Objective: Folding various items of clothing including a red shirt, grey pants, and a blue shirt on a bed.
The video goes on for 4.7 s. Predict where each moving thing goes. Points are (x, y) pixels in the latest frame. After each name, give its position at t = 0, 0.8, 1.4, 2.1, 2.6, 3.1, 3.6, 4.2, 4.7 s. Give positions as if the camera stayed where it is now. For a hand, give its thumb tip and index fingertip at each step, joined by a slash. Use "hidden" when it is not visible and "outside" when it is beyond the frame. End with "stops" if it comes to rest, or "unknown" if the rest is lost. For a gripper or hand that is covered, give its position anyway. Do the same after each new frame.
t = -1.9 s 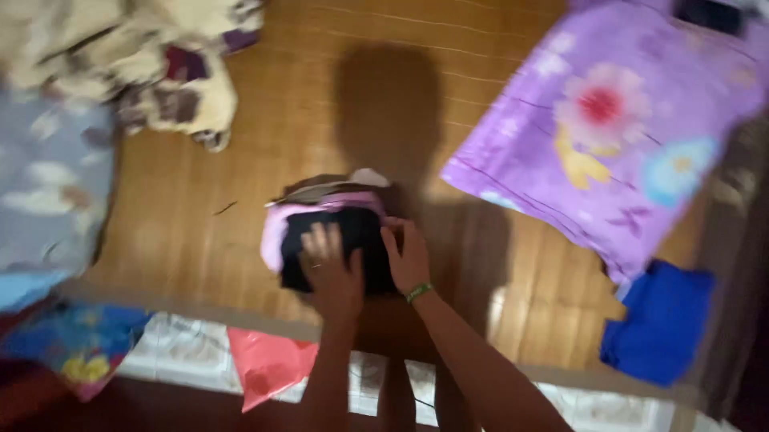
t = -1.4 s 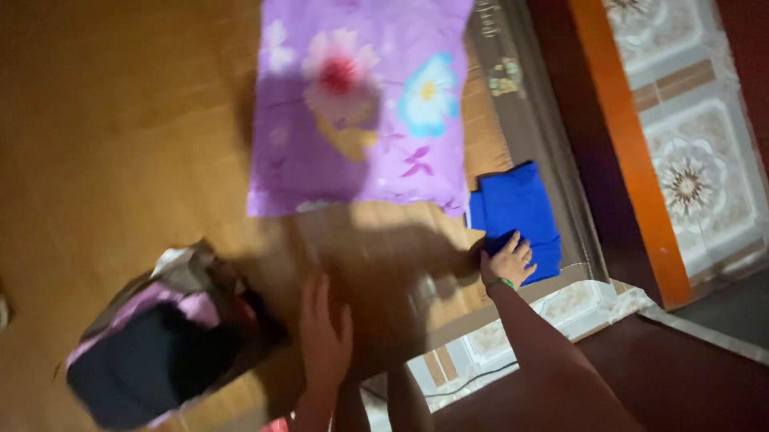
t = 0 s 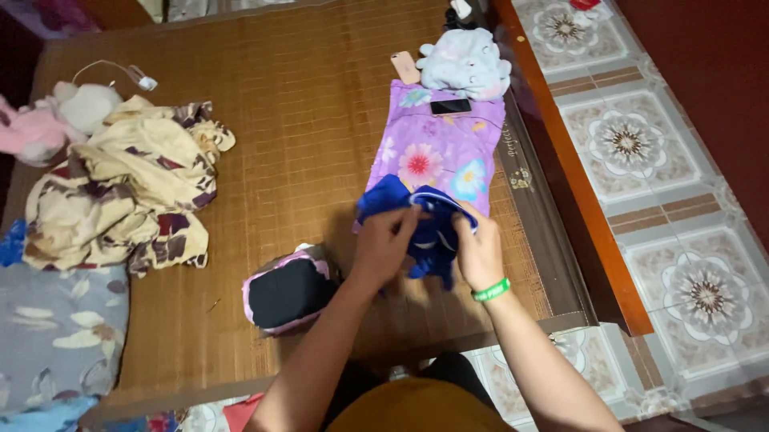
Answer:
blue shirt with white trim: (424, 232) (422, 280) (427, 277) (429, 267) (427, 265) (443, 258) (436, 272) (436, 275) (424, 277)
left hand: (420, 212)/(428, 214) (421, 238)/(427, 227) (401, 240)/(408, 218) (406, 240)/(404, 217) (419, 232)/(409, 218) (431, 237)/(420, 215) (434, 252)/(426, 225) (426, 258)/(423, 232) (402, 239)/(406, 224)
right hand: (456, 217)/(445, 212) (430, 257)/(434, 235) (442, 245)/(435, 230) (456, 227)/(447, 224) (448, 236)/(439, 229) (458, 238)/(458, 231) (448, 248)/(447, 233) (444, 250)/(445, 228) (434, 284)/(420, 244)

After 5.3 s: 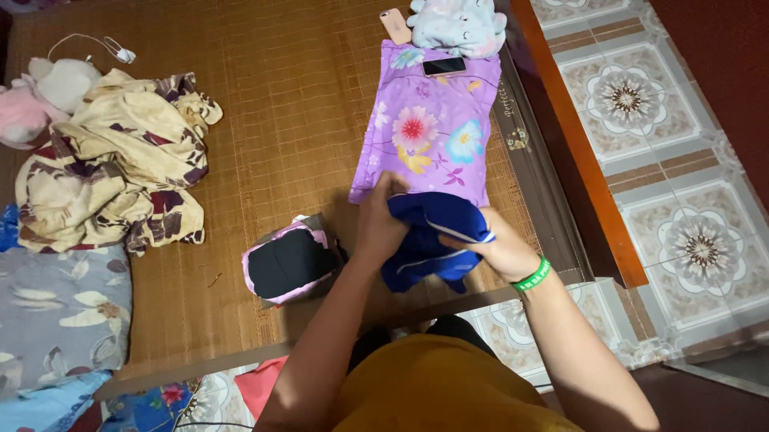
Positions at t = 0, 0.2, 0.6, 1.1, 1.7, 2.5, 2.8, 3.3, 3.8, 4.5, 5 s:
blue shirt with white trim: (433, 238) (443, 230) (430, 223) (423, 222) (427, 221) (426, 233) (420, 229) (421, 218) (423, 232) stops
left hand: (408, 210)/(403, 192) (421, 223)/(420, 174) (436, 229)/(407, 150) (344, 177)/(339, 163) (411, 216)/(399, 161) (439, 226)/(444, 199) (375, 197)/(375, 171) (383, 196)/(391, 166) (404, 206)/(406, 184) (397, 196)/(403, 177) (406, 208)/(411, 179)
right hand: (447, 233)/(442, 235) (466, 202)/(447, 189) (468, 193)/(462, 197) (564, 179)/(581, 173) (444, 202)/(428, 194) (443, 221)/(446, 198) (448, 200)/(436, 189) (451, 213)/(441, 205) (448, 215)/(437, 202) (426, 229)/(415, 213) (428, 230)/(422, 222)

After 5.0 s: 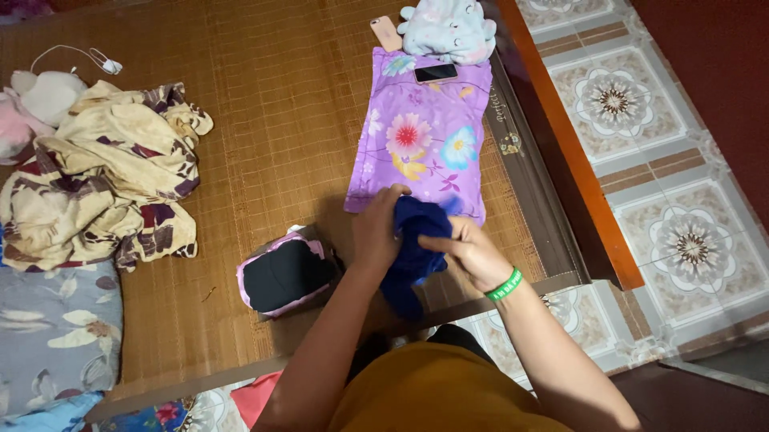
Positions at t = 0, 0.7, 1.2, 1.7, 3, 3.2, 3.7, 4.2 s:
blue shirt with white trim: (416, 246) (419, 246) (415, 250) (430, 257) (388, 233) (420, 223) (412, 227) (420, 242)
left hand: (403, 221)/(407, 193) (401, 217)/(404, 198) (396, 234)/(390, 204) (427, 240)/(418, 222) (394, 227)/(388, 213) (401, 263)/(384, 227) (389, 194)/(410, 196) (369, 210)/(396, 215)
right hand: (426, 243)/(419, 236) (429, 242)/(422, 232) (448, 230)/(440, 212) (437, 216)/(441, 201) (490, 147)/(492, 173) (617, 72)/(603, 111) (434, 257)/(447, 200) (459, 196)/(429, 197)

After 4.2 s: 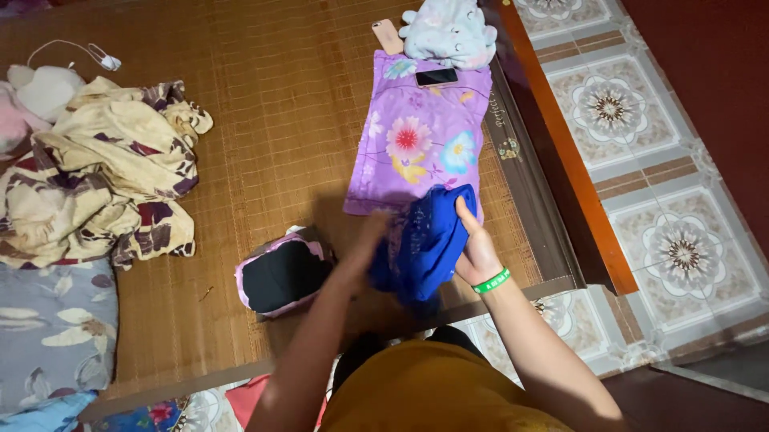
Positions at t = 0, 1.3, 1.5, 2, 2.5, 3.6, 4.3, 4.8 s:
blue shirt with white trim: (423, 244) (422, 248) (435, 246) (415, 252) (459, 205) (452, 221) (442, 208) (430, 213)
left hand: (373, 212)/(399, 217) (429, 215)/(416, 199) (457, 221)/(448, 201) (406, 197)/(390, 181) (331, 170)/(319, 142) (380, 184)/(379, 178) (311, 136)/(316, 130) (441, 170)/(437, 154)
right hand: (463, 199)/(432, 200) (445, 225)/(439, 236) (413, 246)/(402, 237) (468, 214)/(464, 195) (648, 206)/(661, 208) (557, 160)/(549, 151) (562, 155)/(559, 151) (440, 187)/(432, 176)

